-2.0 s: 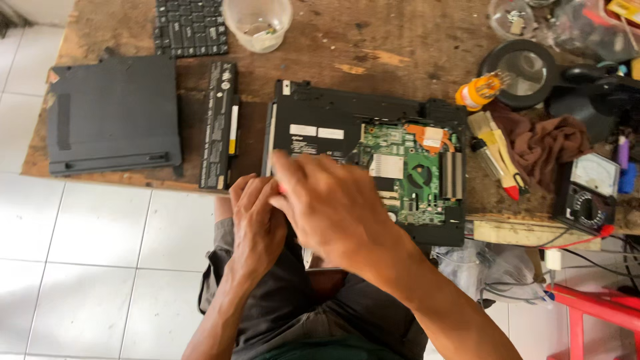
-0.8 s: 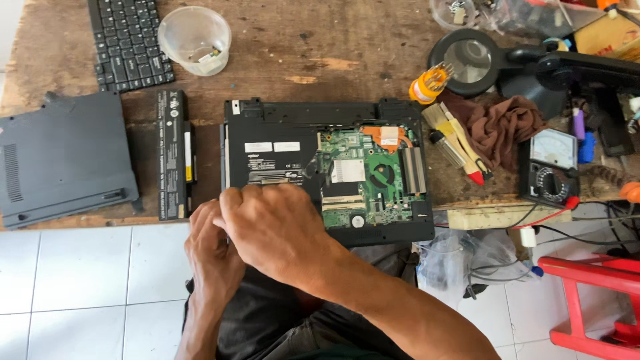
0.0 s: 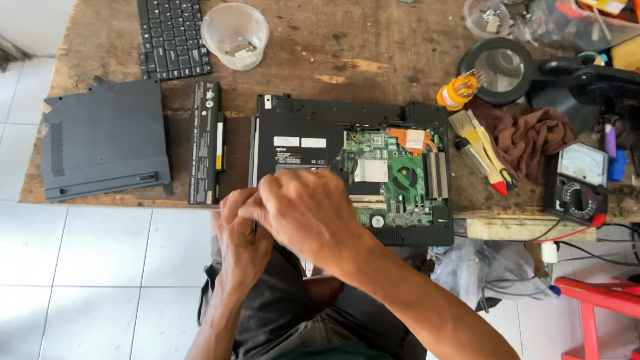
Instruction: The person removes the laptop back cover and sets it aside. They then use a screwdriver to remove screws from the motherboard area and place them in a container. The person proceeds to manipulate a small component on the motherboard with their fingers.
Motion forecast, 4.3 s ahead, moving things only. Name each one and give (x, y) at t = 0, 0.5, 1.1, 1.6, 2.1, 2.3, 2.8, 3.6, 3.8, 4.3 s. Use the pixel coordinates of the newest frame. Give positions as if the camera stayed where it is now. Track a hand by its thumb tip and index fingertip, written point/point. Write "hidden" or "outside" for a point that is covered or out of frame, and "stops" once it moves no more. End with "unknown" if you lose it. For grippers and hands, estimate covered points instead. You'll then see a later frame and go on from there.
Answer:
red and yellow screwdriver: hidden (264, 197) (272, 186) (260, 193) (319, 159) (426, 155) (472, 161) (468, 159) (461, 158) (465, 154)
left hand: (262, 212)/(271, 206) (269, 218)/(245, 196) (267, 220)/(245, 196) (266, 219)/(246, 191) (263, 225)/(257, 198) (267, 240)/(265, 214) (281, 244)/(272, 216) (368, 244)/(369, 219) stops
right hand: (254, 204)/(272, 198) (266, 201)/(271, 196) (260, 197)/(288, 185) (250, 206)/(258, 191) (295, 168)/(309, 157) (404, 158)/(415, 152) (462, 161)/(473, 154) (459, 162)/(468, 157) (453, 160)/(463, 159) (459, 157)/(468, 152)

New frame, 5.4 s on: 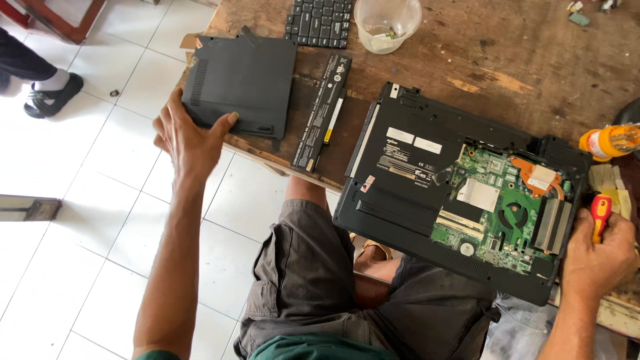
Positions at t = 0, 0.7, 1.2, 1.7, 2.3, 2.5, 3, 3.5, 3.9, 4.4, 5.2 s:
red and yellow screwdriver: (600, 215) (601, 216) (630, 227) (634, 231) (554, 290) (561, 289) (580, 262) (582, 269) outside outside outside
black laptop back cover: (240, 86) (186, 52) (251, 62) (281, 98) (463, 226) (474, 223) (496, 211) (502, 219) (543, 256) (611, 291) (579, 271)
left hand: (234, 116)/(184, 90) (115, 68)/(124, 81) (174, 102)/(173, 98) (231, 137)/(232, 128) (415, 229)/(412, 212) (438, 246)/(427, 206) (457, 255)/(446, 193) (463, 265)/(446, 205) (471, 294)/(471, 230) (443, 269)/(454, 243) (461, 281)/(468, 244)
right hand: (586, 213)/(604, 217) (587, 213)/(603, 216) (612, 222)/(621, 217) (618, 224)/(631, 232) (525, 274)/(529, 258) (534, 272)/(540, 255) (560, 252)/(562, 253) (558, 257)/(572, 246) (612, 312)/(636, 299) outside (629, 323)/outside

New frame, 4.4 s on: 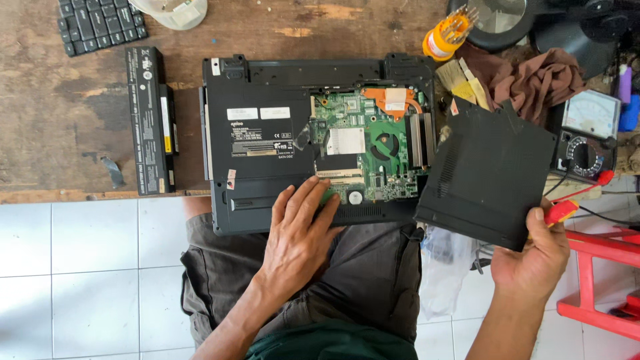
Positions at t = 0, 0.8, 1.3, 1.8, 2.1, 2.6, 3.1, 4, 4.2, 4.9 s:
red and yellow screwdriver: (560, 212) (526, 201) (397, 174) (424, 149) (486, 136) (463, 124) stops
black laptop back cover: (487, 175) (459, 170) (142, 164) (4, 156) (29, 141) stops
clear plastic cup: (172, 12) (172, 12) (172, 12) (172, 12) (172, 12) (172, 12) outside (191, 14) (202, 11) (216, 5)
left hand: (340, 226)/(338, 198) (333, 243)/(325, 204) (122, 233)/(120, 218) outside (17, 188)/outside (52, 66)/(23, 31) (184, 1)/outside (211, 43)/(185, 10) (212, 40)/(192, 7) (213, 32)/(203, 19)
right hand: (534, 210)/(543, 201) (502, 200)/(514, 180) (376, 187)/(369, 172) (398, 153)/(402, 147) (465, 136)/(467, 132) (460, 125)/(462, 116) (458, 120)/(462, 129) stops

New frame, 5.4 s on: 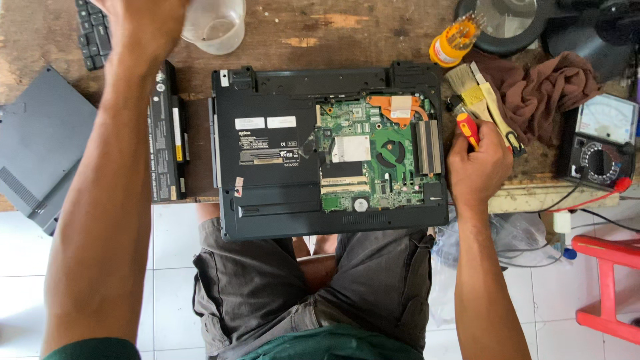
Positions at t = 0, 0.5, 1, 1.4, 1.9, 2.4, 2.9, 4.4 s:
red and yellow screwdriver: (467, 129) (468, 127) (468, 127) (469, 129) (469, 129) (478, 135) (379, 192) (369, 102)
small wireless card: (242, 60) (267, 96) (309, 158) (306, 159) (301, 158) (296, 152) (338, 196) (337, 112)
left hand: (209, 12)/outside (263, 96)/(246, 110) (307, 174)/(302, 162) (308, 172)/(291, 128) (301, 169)/(287, 131) (289, 168)/(269, 133) (332, 211)/(326, 177) (338, 206)/(328, 179)
right hand: (464, 128)/(470, 125) (464, 126)/(469, 125) (466, 128)/(470, 127) (466, 129)/(469, 130) (468, 128)/(471, 133) (462, 129)/(471, 123) (353, 202)/(351, 180) (350, 118)/(350, 96)

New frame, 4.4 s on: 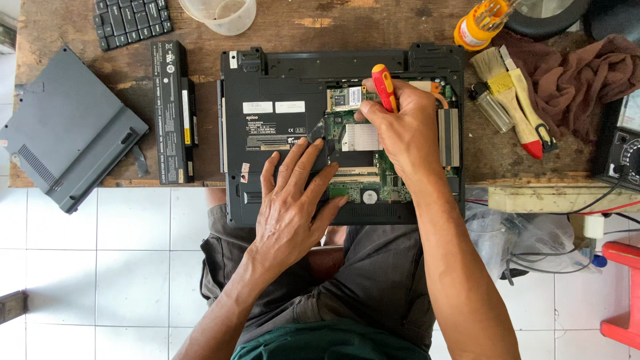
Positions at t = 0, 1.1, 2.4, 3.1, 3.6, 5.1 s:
red and yellow screwdriver: (384, 88) (410, 84) (390, 97) (393, 96) (376, 97) (403, 70)
left hand: (346, 198)/(337, 168) (338, 125)/(342, 96) (338, 122)/(326, 74) (346, 111)/(346, 85) (342, 109)/(341, 85) (306, 98)/(319, 65)
right hand: (363, 105)/(364, 81) (381, 101)/(374, 94) (367, 103)/(365, 103) (370, 107)/(368, 98) (371, 100)/(381, 111) (380, 83)/(378, 82)

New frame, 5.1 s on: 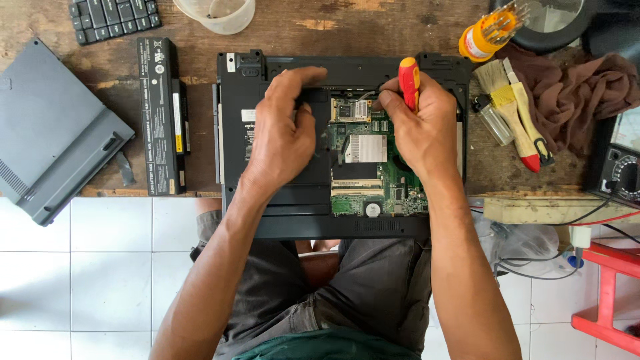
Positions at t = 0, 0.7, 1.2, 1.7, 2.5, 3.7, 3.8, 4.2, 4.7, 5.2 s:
red and yellow screwdriver: (409, 82) (407, 86) (407, 90) (394, 117) (406, 102) (384, 117) (383, 118) (381, 121) (403, 106) (398, 106)
left hand: (308, 108)/(324, 74) (314, 105)/(331, 85) (332, 114)/(338, 97) (348, 125)/(345, 95) (349, 120)/(340, 85) (345, 124)/(345, 83) (342, 127)/(344, 83) (342, 129)/(345, 84) (346, 125)/(350, 101) (354, 118)/(352, 100)
right hand: (384, 94)/(383, 93) (385, 94)/(382, 96) (385, 96)/(383, 97) (380, 119)/(385, 124) (386, 108)/(382, 103) (367, 113)/(381, 131) (367, 114)/(379, 132) (367, 118)/(380, 136) (383, 114)/(385, 108) (378, 109)/(379, 106)

